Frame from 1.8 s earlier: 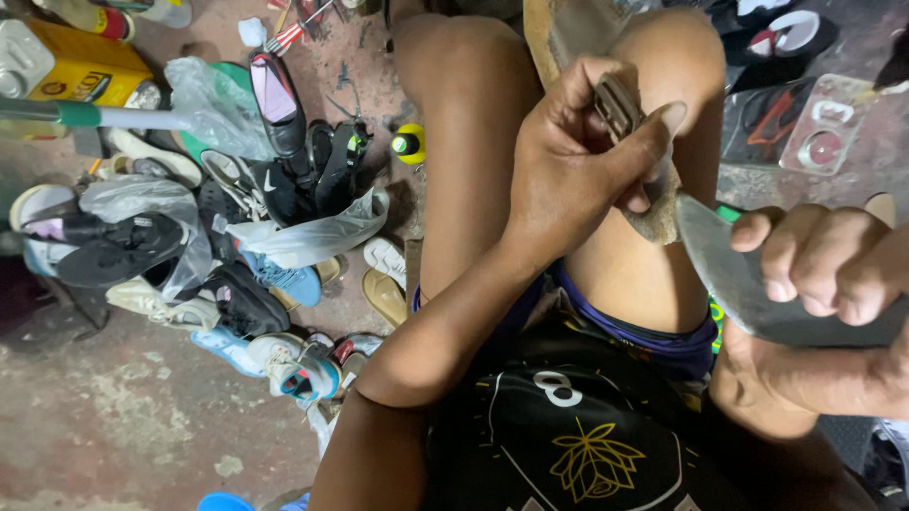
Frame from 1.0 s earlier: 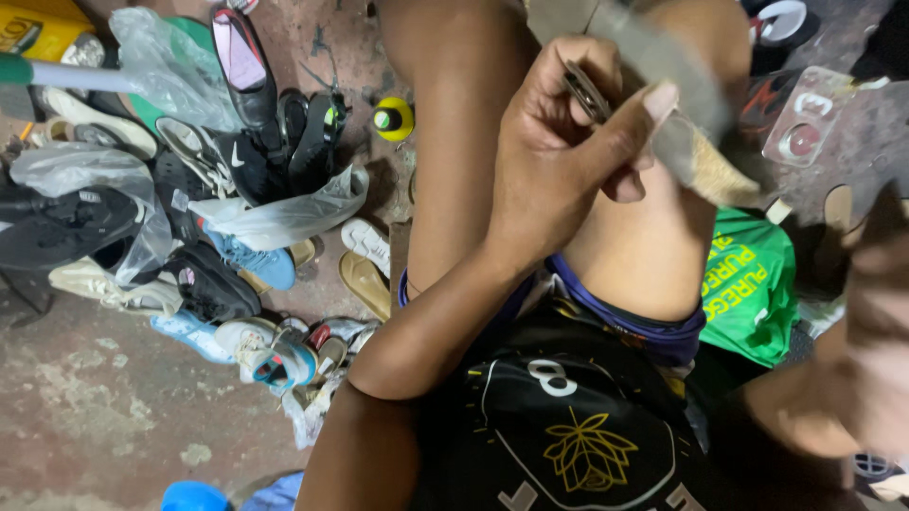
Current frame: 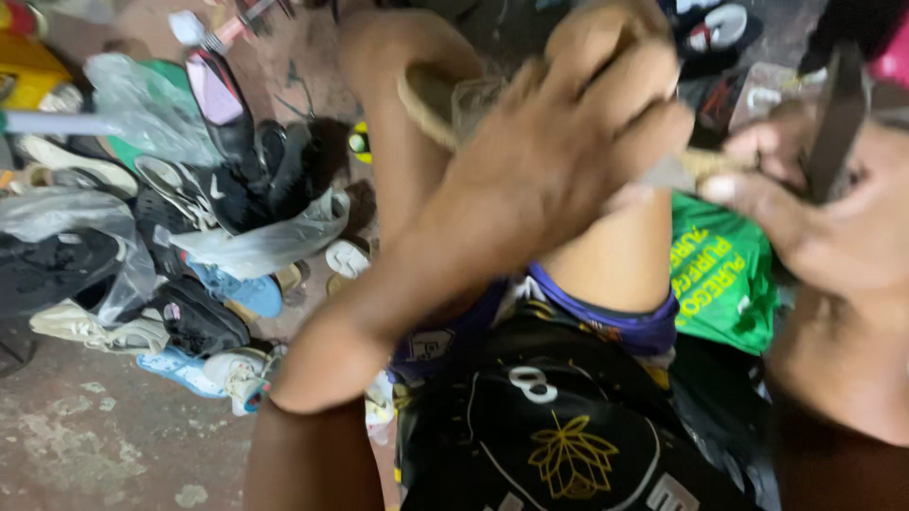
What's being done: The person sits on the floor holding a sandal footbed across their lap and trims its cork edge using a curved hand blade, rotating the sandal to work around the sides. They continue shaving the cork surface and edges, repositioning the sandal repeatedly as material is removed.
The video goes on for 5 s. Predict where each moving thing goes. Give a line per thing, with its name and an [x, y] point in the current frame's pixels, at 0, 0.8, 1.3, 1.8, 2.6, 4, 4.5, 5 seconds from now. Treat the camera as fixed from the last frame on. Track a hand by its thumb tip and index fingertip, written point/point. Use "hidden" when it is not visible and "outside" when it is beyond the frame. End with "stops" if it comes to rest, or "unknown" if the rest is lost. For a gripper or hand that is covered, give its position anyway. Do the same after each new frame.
taupe buckled sandal with cork sole: [568, 128] [586, 101] [584, 96] [574, 91] [597, 66] [529, 112] [479, 123] outside
curved steel hand blade: [835, 125] [792, 214] [784, 209] [787, 204] [769, 189] [722, 284] [693, 275] outside
left hand: [637, 170]/[678, 111] [648, 145]/[713, 71] [647, 157]/[721, 63] [662, 149]/[724, 45] [631, 82]/[660, 18] [498, 193]/[473, 143] [452, 204]/[438, 140] [552, 47]/outside
right hand: [703, 182]/[732, 162] [908, 232]/[859, 248] outside/[865, 244] outside/[863, 231] [897, 207]/[837, 208] [752, 334]/[684, 303] [822, 225]/[731, 269] [669, 59]/[696, 1]

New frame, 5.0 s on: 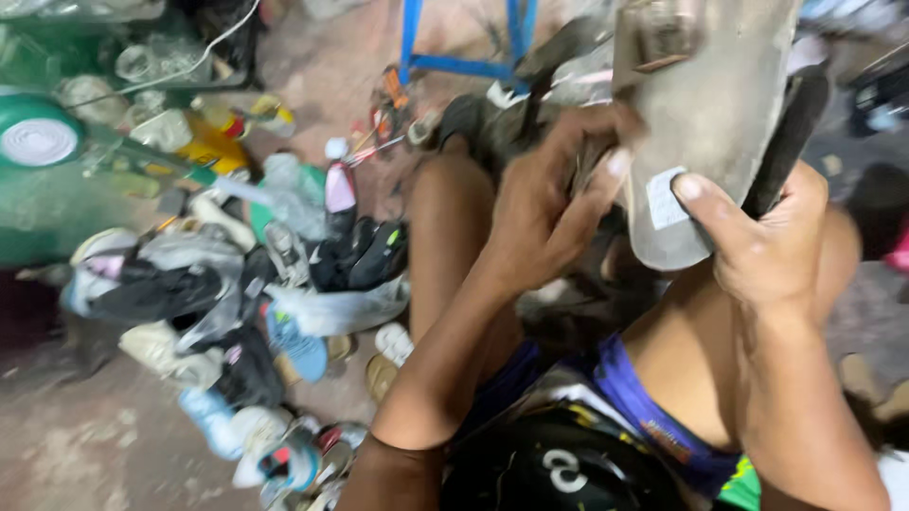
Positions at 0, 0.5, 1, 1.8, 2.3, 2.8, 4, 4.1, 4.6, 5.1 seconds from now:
taupe buckled sandal with cork sole: [699, 99] [672, 111] [655, 72] [593, 118] [581, 108] [659, 110] [674, 56] [679, 51] [662, 72] [613, 76]
curved steel hand blade: [784, 149] [731, 201] [685, 178] [776, 111] [712, 119] [733, 177] [755, 132] [758, 135] [758, 144] [705, 154]
left hand: [604, 165]/[597, 114] [597, 93]/[606, 80] [576, 91]/[577, 82] [536, 94]/[552, 81] [527, 94]/[540, 82] [580, 90]/[583, 51] [621, 108]/[626, 62] [621, 111]/[627, 56] [575, 92]/[576, 54] [560, 97]/[553, 90]
right hand: [686, 184]/[705, 155] [676, 196]/[711, 199] [653, 156]/[663, 143] [733, 98]/[736, 110] [671, 155]/[664, 146] [803, 129]/[695, 170] [708, 145]/[707, 96] [707, 144]/[714, 95] [691, 176]/[705, 125] [653, 207]/[649, 163]

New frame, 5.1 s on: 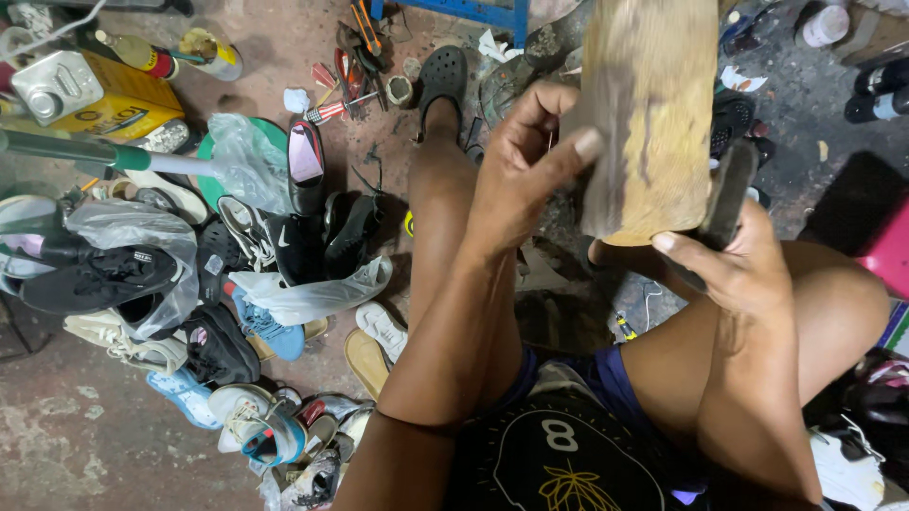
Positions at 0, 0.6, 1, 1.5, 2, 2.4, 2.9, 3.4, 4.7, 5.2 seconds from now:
taupe buckled sandal with cork sole: [649, 106] [662, 105] [648, 110] [634, 114] [627, 187] [624, 193] [634, 239] [620, 240] [582, 231] [555, 225]
curved steel hand blade: [727, 199] [796, 203] [758, 176] [670, 187] [749, 184] [723, 199] [754, 233] [746, 212] [756, 265] [668, 320]
left hand: [592, 142]/[583, 126] [636, 156]/[608, 149] [629, 157]/[609, 156] [651, 156]/[636, 152] [608, 113]/[584, 73] [613, 123]/[608, 104] [645, 140]/[654, 121] [635, 136]/[636, 112] [558, 165]/[607, 117] [517, 119]/[616, 134]
right hand: [663, 245]/[666, 196] [715, 182]/[713, 170] [668, 191]/[697, 166] [622, 205]/[679, 168] [692, 207]/[704, 188] [669, 194]/[696, 200] [698, 259]/[710, 245] [703, 239]/[695, 241] [711, 287]/[704, 246] [650, 287]/[645, 280]

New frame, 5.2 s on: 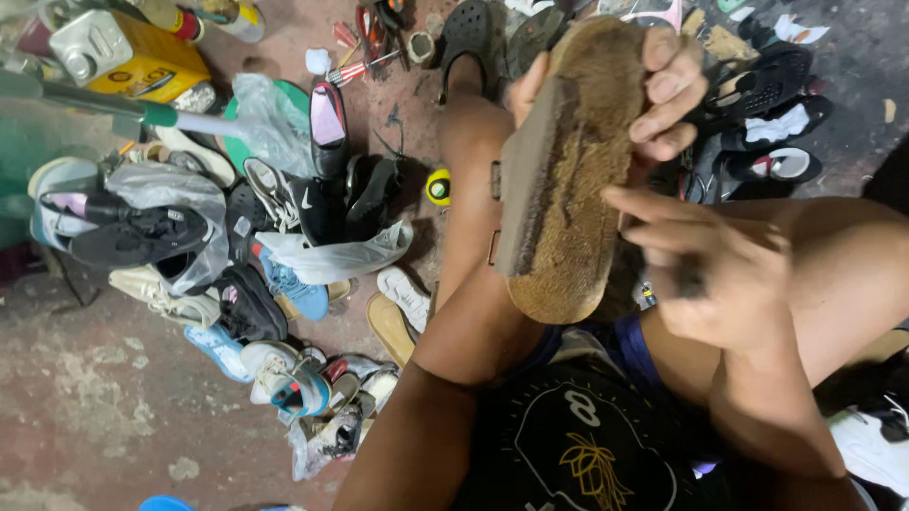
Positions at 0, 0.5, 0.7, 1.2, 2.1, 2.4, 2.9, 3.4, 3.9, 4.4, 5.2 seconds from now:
taupe buckled sandal with cork sole: [572, 173] [604, 163] [628, 181] [665, 183] [652, 186] [653, 192] [672, 198] [682, 228] stops
curved steel hand blade: [689, 277] hidden hidden hidden [764, 309] [789, 317] [787, 337] [803, 342] [812, 303] [809, 281] [830, 298]
left hand: [535, 58]/[641, 72] [602, 33]/outside [608, 53]/outside [742, 63]/[800, 41] [719, 94]/[683, 65] [707, 87]/[697, 53] [742, 110]/[739, 89] [751, 138]/[733, 116] [729, 129]/[731, 106] [724, 121]/[719, 111] [722, 129]/[724, 121]
right hand: [671, 242]/[667, 235] [745, 220]/[734, 214] [770, 217]/[752, 216] [838, 223]/[787, 236] [882, 321]/[791, 303] [883, 349]/[813, 311] [861, 422]/[827, 350] [890, 408]/[846, 351] outside/[883, 321] outside/[873, 290] outside/[878, 295]

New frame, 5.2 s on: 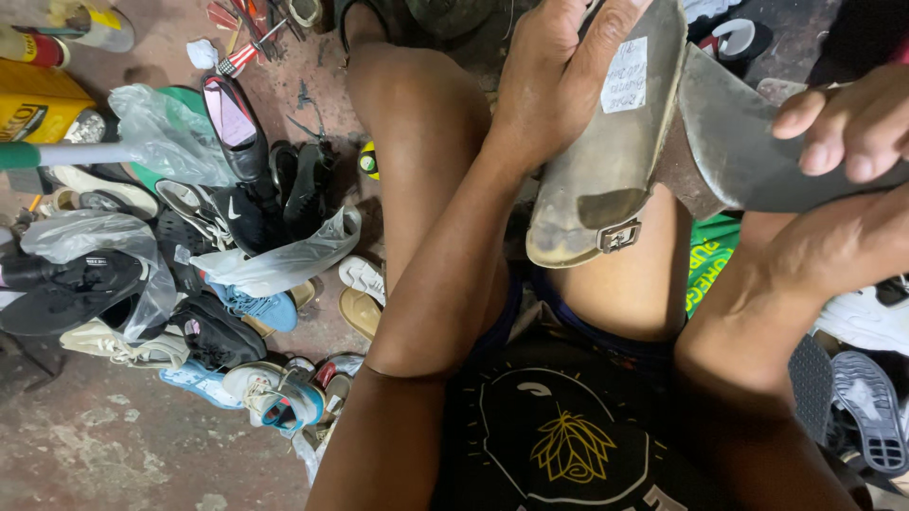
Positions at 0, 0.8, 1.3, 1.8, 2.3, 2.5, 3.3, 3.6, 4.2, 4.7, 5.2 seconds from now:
taupe buckled sandal with cork sole: [614, 139] [604, 138] [614, 135] [615, 134] [608, 139] [603, 137] [621, 142] [639, 150] [664, 180] [680, 206] [689, 216]
curved steel hand blade: [788, 168] [753, 206] [765, 230] [768, 265] [763, 228] [753, 199] [728, 146] [750, 175] [764, 169] [818, 244] [810, 260]
left hand: outside [620, 4]/outside [623, 7]/[635, 9] [632, 4]/outside [631, 3]/outside outside [654, 17]/outside [685, 28]/[698, 15] [725, 45]/[724, 35] [813, 103]/[775, 104] [790, 114]/[778, 122]
right hand: outside/[841, 149] [907, 170]/[825, 187] outside/[843, 244] [879, 299]/[801, 256] outside/[817, 216] outside/[841, 202] [675, 160]/[688, 143] [719, 193]/[709, 178] [721, 201]/[736, 190] [755, 249]/[763, 248] [754, 262]/[786, 273]

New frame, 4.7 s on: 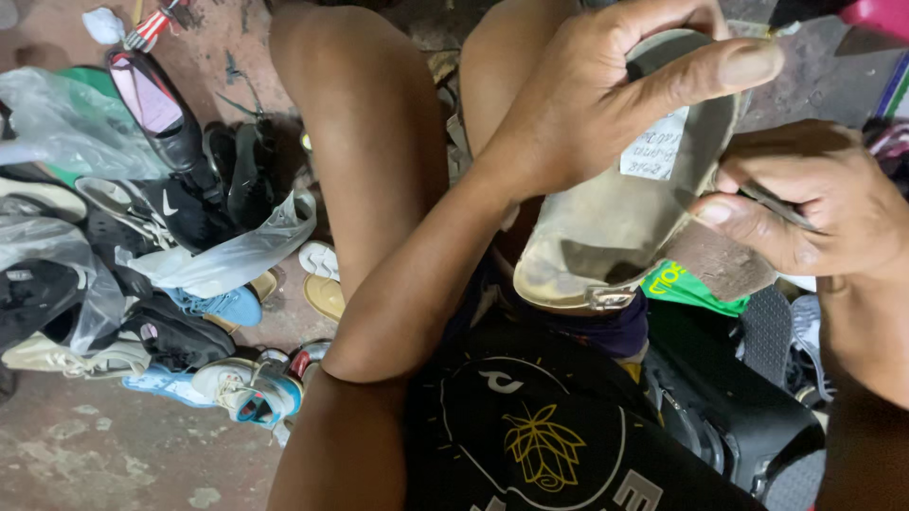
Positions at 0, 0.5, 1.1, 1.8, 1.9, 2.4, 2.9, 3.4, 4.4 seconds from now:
taupe buckled sandal with cork sole: [632, 177] [643, 186] [531, 191] [512, 66] [522, 58] [583, 77] [549, 106] [646, 84] [697, 72]
curved steel hand blade: [774, 206] [767, 222] [858, 83] [657, 227] [666, 225] [769, 52] [715, 116] [727, 153] [755, 237]
left hand: [760, 63]/[724, 61] [738, 74]/[729, 81] outside/[617, 75] outside outside [577, 93]/outside [543, 36]/[507, 45] [581, 27]/outside [674, 216]/[631, 170]
right hand: [712, 215]/[721, 212] [712, 227]/[744, 235] [755, 218]/[779, 147] [557, 236]/[614, 131] [583, 208]/[654, 122] [667, 79]/[664, 63] [631, 95]/[651, 68] [775, 129]/[794, 70] [713, 173]/[725, 71]

